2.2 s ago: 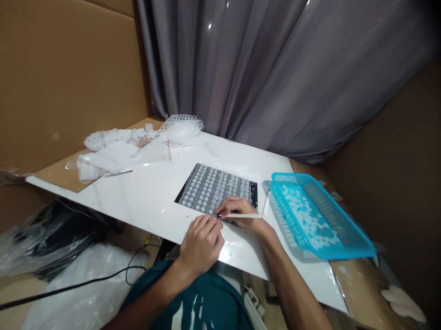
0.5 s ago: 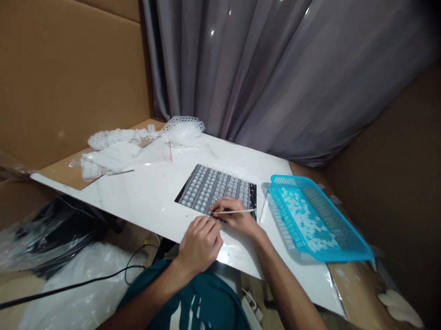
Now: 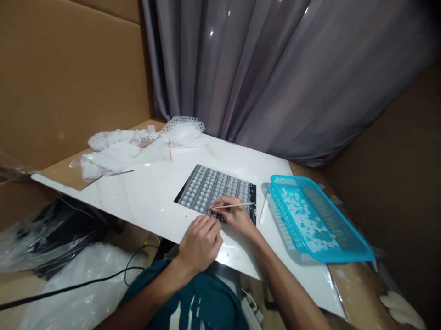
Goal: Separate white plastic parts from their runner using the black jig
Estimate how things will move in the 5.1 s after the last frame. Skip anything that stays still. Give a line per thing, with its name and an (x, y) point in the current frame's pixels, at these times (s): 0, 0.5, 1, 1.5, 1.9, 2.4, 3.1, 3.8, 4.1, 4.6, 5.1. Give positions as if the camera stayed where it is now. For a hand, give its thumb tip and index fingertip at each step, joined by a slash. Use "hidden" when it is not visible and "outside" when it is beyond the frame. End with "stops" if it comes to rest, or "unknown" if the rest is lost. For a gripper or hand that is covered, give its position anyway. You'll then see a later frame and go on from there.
white pen-shaped craft knife: (234, 205) (234, 206) (233, 211) (233, 204) (234, 208) (231, 204) (234, 208) (234, 206) (242, 200) (244, 203) (243, 207)
right hand: (213, 208)/(216, 214) (214, 211)/(218, 214) (212, 213)/(216, 217) (214, 208)/(218, 213) (213, 214)/(216, 217) (214, 209)/(216, 214) (214, 214)/(217, 218) (216, 205)/(215, 211) (224, 198)/(224, 202) (229, 197)/(229, 199) (228, 198)/(229, 203)

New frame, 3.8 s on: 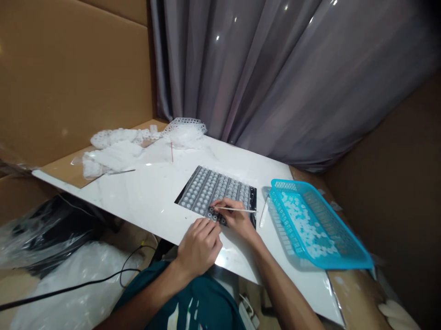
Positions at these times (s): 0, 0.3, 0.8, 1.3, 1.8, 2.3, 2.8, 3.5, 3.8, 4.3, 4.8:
white pen-shaped craft knife: (235, 209) (243, 203) (245, 206) (244, 210) (243, 204) (241, 195) (230, 166) (233, 170) (234, 169) (223, 175) (236, 167)
left hand: (216, 234)/(223, 232) (217, 235)/(224, 229) (217, 236)/(224, 230) (217, 236)/(222, 232) (216, 236)/(221, 236) (217, 237)/(222, 237) (213, 169)/(215, 165) (213, 176)/(217, 170) stops
right hand: (217, 207)/(216, 213) (225, 200)/(225, 205) (230, 200)/(230, 202) (229, 201)/(230, 205) (227, 200)/(228, 203) (228, 195)/(231, 200) (221, 167)/(222, 169) (221, 169)/(223, 172) (222, 168)/(224, 173) (219, 173)/(219, 174) (224, 165)/(227, 171)

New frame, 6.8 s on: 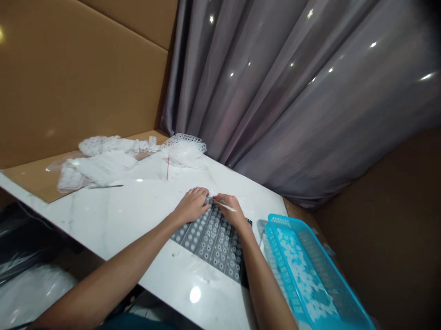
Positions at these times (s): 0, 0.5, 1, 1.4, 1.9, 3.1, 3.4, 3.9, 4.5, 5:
white pen-shaped craft knife: (225, 205) (232, 196) (230, 198) (228, 201) (222, 196) (225, 197) (213, 198) (227, 194) (226, 195) (219, 198)
right hand: (216, 201)/(216, 204) (220, 193)/(221, 200) (217, 197)/(221, 202) (217, 200)/(219, 204) (218, 196)/(214, 200) (213, 196)/(215, 201) (211, 198)/(210, 199) (212, 192)/(217, 198) (212, 193)/(216, 199) (210, 195)/(211, 199)

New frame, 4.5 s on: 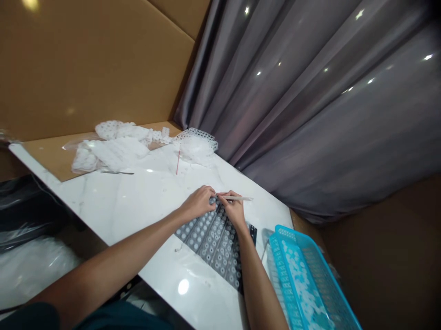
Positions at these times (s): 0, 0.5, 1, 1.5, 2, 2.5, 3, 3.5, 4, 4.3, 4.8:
white pen-shaped craft knife: (235, 198) (226, 200) (238, 195) (236, 194) (236, 197) (237, 196) (233, 196) (235, 194) (238, 193) (235, 193) (236, 189)
left hand: (214, 203)/(217, 197) (214, 203)/(217, 199) (216, 203)/(216, 196) (216, 200)/(217, 198) (215, 201)/(216, 202) (215, 201)/(215, 200) (215, 200)/(215, 199) (215, 202)/(214, 201) (211, 197)/(214, 194) (208, 193)/(209, 187) (210, 196)/(212, 189)
right hand: (220, 194)/(224, 201) (218, 196)/(218, 200) (222, 190)/(226, 196) (221, 192)/(224, 196) (220, 193)/(224, 198) (221, 193)/(224, 198) (219, 193)/(221, 198) (221, 191)/(223, 198) (227, 187)/(227, 192) (223, 189)/(221, 190) (223, 187)/(223, 189)

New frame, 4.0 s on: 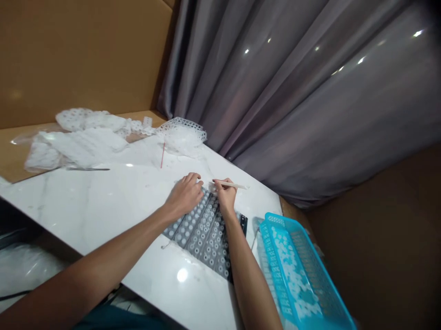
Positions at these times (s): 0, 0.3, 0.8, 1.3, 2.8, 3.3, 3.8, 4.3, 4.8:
white pen-shaped craft knife: (229, 184) (226, 185) (226, 181) (217, 180) (212, 182) (225, 180) (222, 179) stops
left hand: (201, 190)/(204, 187) (198, 186)/(198, 180) (200, 189)/(202, 181) (199, 187)/(197, 179) (199, 187)/(198, 182) (200, 187)/(199, 181) (200, 188)/(199, 181) (200, 188)/(202, 179) (196, 180)/(201, 176)
right hand: (218, 179)/(218, 184) (213, 181)/(212, 182) (213, 180)/(214, 181) (204, 180)/(205, 180) (206, 182)/(204, 183) (212, 176)/(211, 180) (210, 177)/(209, 180) (207, 178)/(207, 181) (206, 179)/(206, 181)

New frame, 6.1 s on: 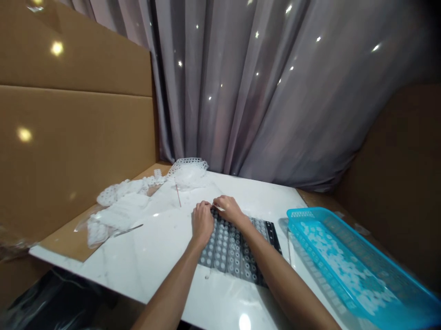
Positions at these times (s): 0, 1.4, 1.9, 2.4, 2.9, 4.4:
white pen-shaped craft knife: (218, 207) (223, 203) (229, 199) (231, 200) (233, 200) (226, 206)

